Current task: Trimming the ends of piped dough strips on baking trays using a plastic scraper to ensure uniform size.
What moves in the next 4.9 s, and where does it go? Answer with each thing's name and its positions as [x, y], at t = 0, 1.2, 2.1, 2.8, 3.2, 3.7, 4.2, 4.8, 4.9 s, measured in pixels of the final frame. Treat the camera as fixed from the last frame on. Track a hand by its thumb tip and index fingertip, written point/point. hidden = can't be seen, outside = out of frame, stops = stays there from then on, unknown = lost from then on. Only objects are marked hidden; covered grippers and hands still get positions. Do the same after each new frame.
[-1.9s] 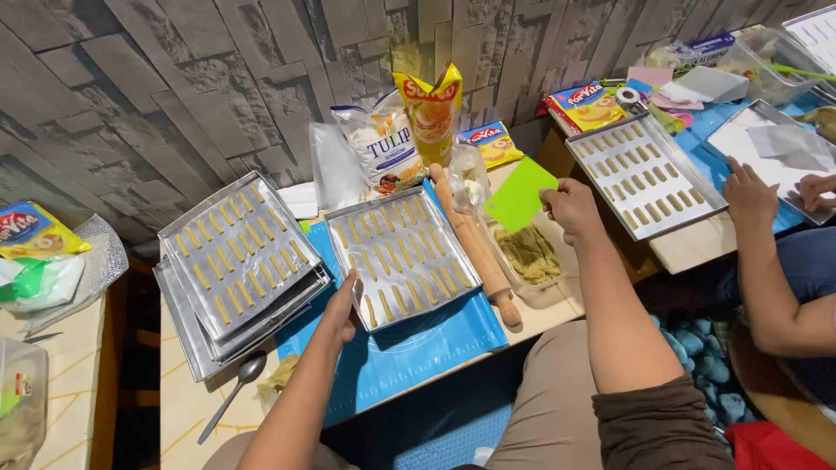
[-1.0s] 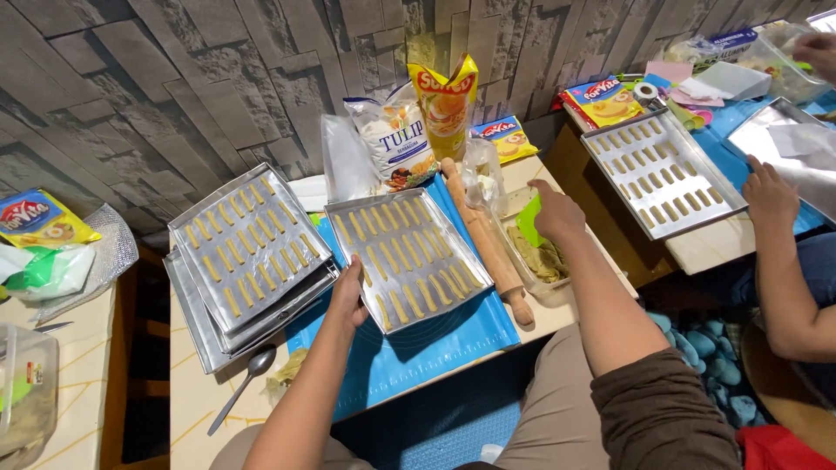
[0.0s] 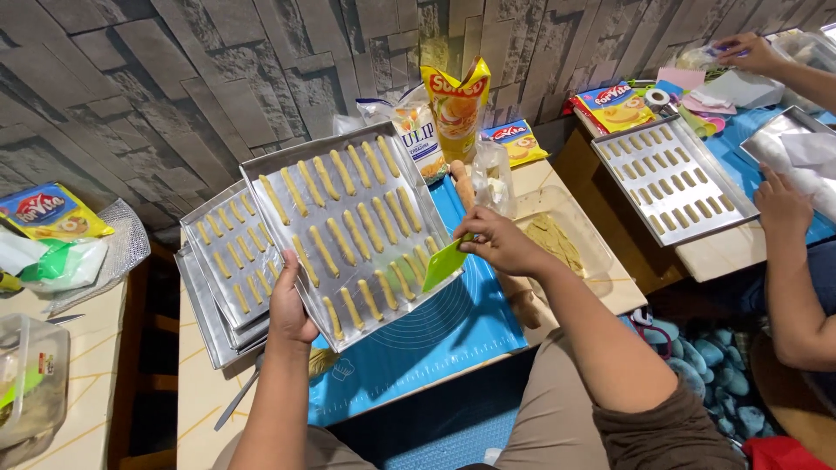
green plastic dough scraper: [444, 262] [423, 279] [424, 256] [411, 278] [404, 284] [424, 270] [410, 289] [381, 312] [378, 314]
left hand: [290, 244]/[319, 240] [292, 245]/[323, 239] [275, 247]/[310, 242] [286, 245]/[318, 239] [283, 244]/[315, 238] [278, 245]/[310, 236] [288, 246]/[319, 239] [304, 244]/[333, 245] [304, 243]/[336, 245]
right hand: [460, 248]/[453, 240] [431, 262]/[431, 251] [441, 245]/[435, 237] [428, 258]/[420, 259] [420, 269]/[413, 269] [446, 250]/[436, 253] [422, 271]/[421, 272] [396, 297]/[402, 297] [395, 300]/[398, 300]

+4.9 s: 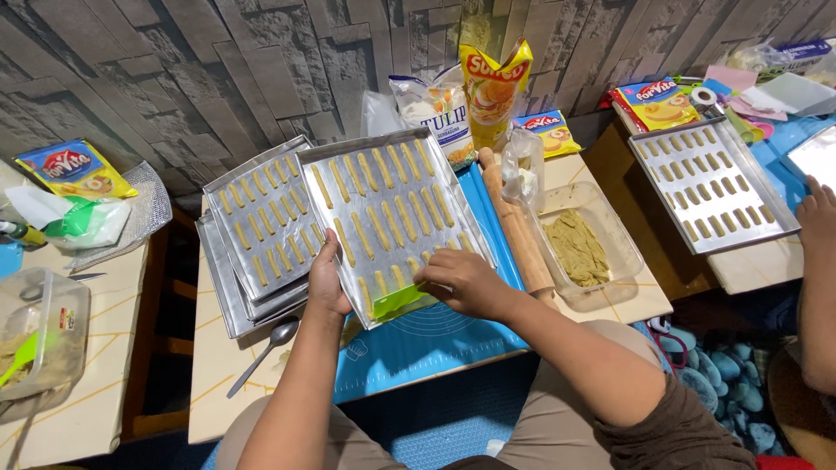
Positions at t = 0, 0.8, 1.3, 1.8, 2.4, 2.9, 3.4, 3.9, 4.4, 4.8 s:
green plastic dough scraper: [400, 300] [450, 244] [411, 256] [405, 267] [408, 267] [407, 270] [396, 282] [395, 283] [398, 277] [419, 254]
right hand: [418, 287]/[422, 288] [451, 244]/[450, 243] [425, 266]/[424, 255] [416, 276]/[422, 269] [422, 279]/[428, 272] [420, 282]/[426, 277] [422, 286]/[422, 280] [421, 287]/[421, 280] [420, 284]/[422, 278] [432, 265]/[440, 261]

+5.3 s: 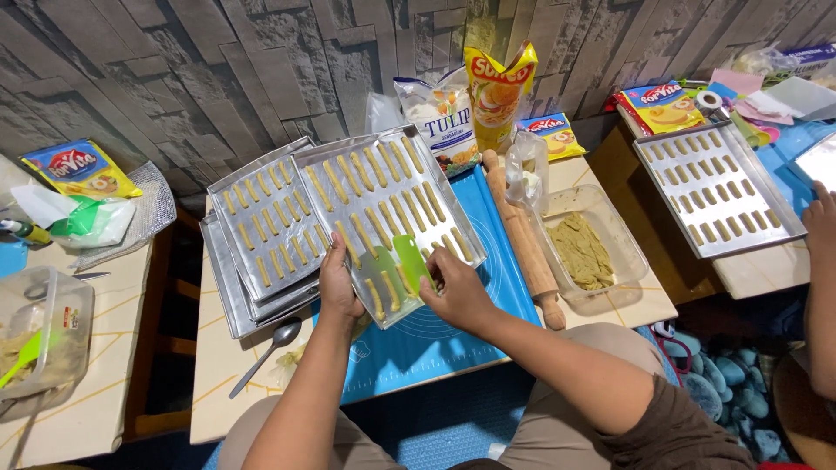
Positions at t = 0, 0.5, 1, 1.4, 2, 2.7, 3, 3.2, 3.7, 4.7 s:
metal baking tray with dough strips: [388, 223] [387, 220] [400, 225] [402, 229] [396, 226] [389, 223] [385, 224] [387, 220] [391, 219] [417, 228]
green plastic dough scraper: [411, 262] [417, 258] [411, 270] [415, 256] [414, 259] [423, 249] [410, 261] [415, 253] [426, 244] [446, 222]
left hand: [336, 227]/[357, 227] [334, 226]/[355, 225] [347, 224]/[368, 229] [354, 225]/[376, 235] [348, 226]/[371, 225] [342, 230]/[360, 229] [337, 231]/[357, 228] [338, 229]/[359, 226] [341, 229]/[363, 227] [358, 234]/[383, 230]
right hand: [422, 278]/[429, 274] [427, 270]/[433, 266] [426, 267]/[422, 254] [430, 256]/[430, 241] [431, 263]/[433, 251] [431, 258]/[435, 250] [418, 275]/[422, 267] [426, 267]/[428, 262] [434, 256]/[438, 250] [473, 228]/[469, 220]

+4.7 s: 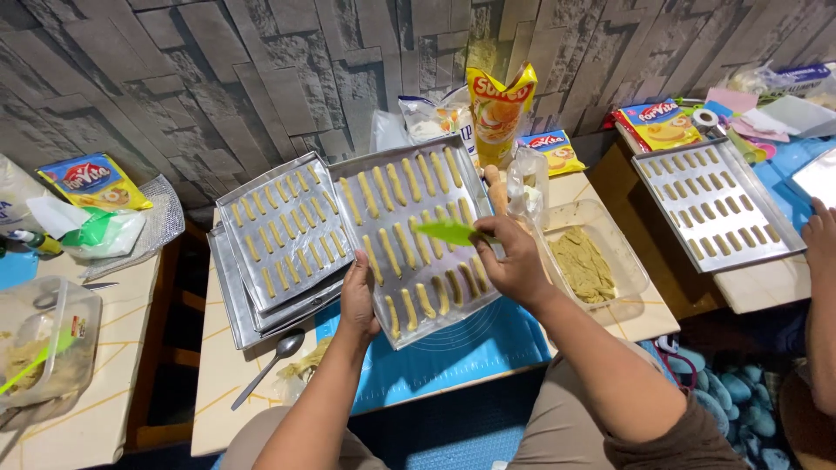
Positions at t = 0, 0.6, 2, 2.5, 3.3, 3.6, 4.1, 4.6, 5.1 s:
metal baking tray with dough strips: [419, 239] [430, 246] [428, 239] [424, 238] [439, 249] [440, 250] [440, 255] [444, 260] [452, 266]
green plastic dough scraper: [448, 232] [417, 273] [452, 251] [467, 244] [468, 220] [464, 218] [447, 232] [435, 239] [429, 238]
left hand: [362, 244]/[387, 240] [375, 245]/[399, 243] [360, 243]/[394, 241] [356, 239]/[393, 237] [370, 248]/[397, 243] [371, 249]/[396, 243] [373, 250]/[399, 247] [383, 252]/[407, 252] [393, 254]/[414, 257]
right hand: [474, 239]/[471, 231] [449, 257]/[440, 267] [472, 238]/[471, 241] [489, 231]/[479, 232] [494, 223]/[483, 217] [495, 222]/[478, 213] [481, 238]/[463, 229] [472, 237]/[451, 234] [467, 238]/[444, 234]

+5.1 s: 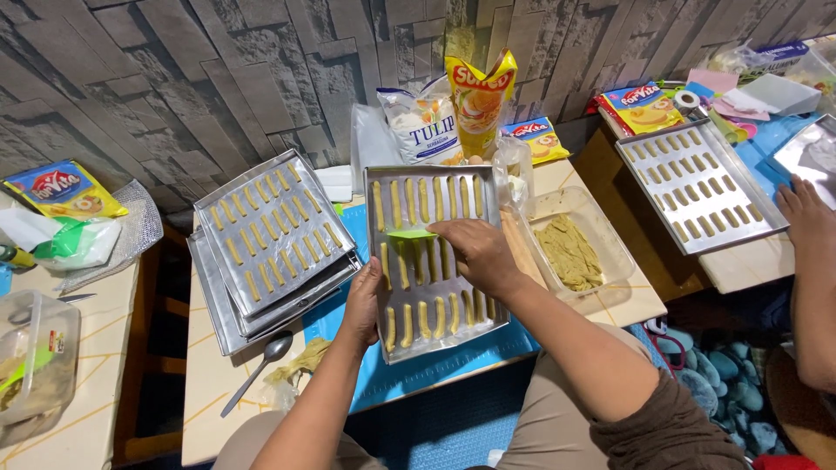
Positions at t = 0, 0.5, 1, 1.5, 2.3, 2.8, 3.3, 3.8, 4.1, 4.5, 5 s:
metal baking tray with dough strips: [436, 261] [437, 262] [446, 267] [443, 264] [431, 256] [431, 254] [423, 251] [422, 251] [416, 248] [415, 249] [410, 244]
green plastic dough scraper: [411, 234] [402, 250] [422, 229] [429, 225] [457, 207] [459, 210] [455, 213] [453, 213] [447, 215] [439, 217] [472, 212]
left hand: [376, 252]/[399, 253] [380, 252]/[401, 249] [388, 257]/[408, 260] [379, 255]/[402, 255] [363, 252]/[391, 246] [359, 250]/[387, 247] [353, 246]/[381, 243] [352, 248]/[380, 241] [346, 247]/[376, 241] stops
right hand: [450, 232]/[427, 229] [441, 245]/[419, 240] [446, 228]/[435, 226] [455, 220]/[445, 217] [480, 203]/[468, 200] [488, 203]/[470, 197] [481, 205]/[463, 202] [481, 205]/[462, 201] [476, 209]/[458, 206] [461, 213]/[453, 208] [472, 221]/[476, 207]

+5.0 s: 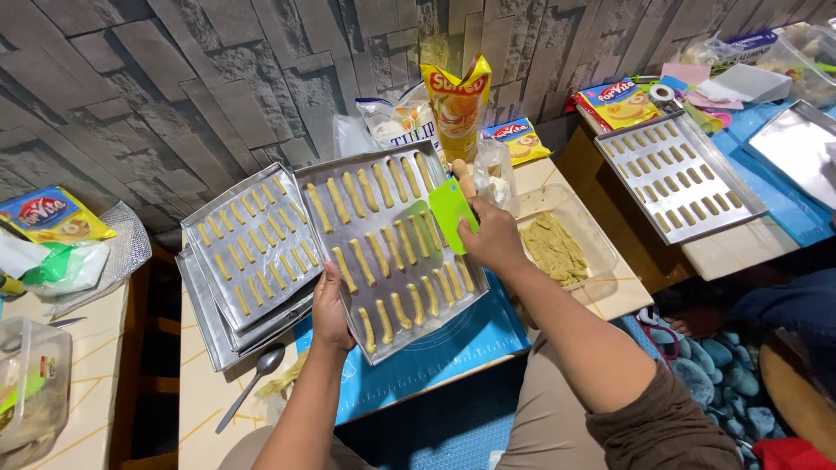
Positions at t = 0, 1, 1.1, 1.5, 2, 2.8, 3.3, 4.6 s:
metal baking tray with dough strips: [392, 249] [393, 249] [396, 250] [392, 245] [358, 239] [203, 222] [226, 227] [261, 226]
green plastic dough scraper: [452, 214] [424, 211] [422, 213] [427, 212] [415, 243] [436, 208] [422, 221] [421, 226]
left hand: [324, 259]/[353, 251] [327, 257]/[357, 247] [328, 258]/[359, 246] [321, 257]/[353, 246] [292, 251]/[331, 240] [134, 256]/[171, 232] [207, 267]/[231, 244] [250, 265]/[249, 275]
right hand: [453, 224]/[456, 210] [457, 208]/[446, 204] [454, 209]/[441, 206] [456, 207]/[440, 206] [443, 230]/[428, 235] [459, 206]/[451, 201] [447, 218]/[436, 211] [443, 222]/[434, 216]

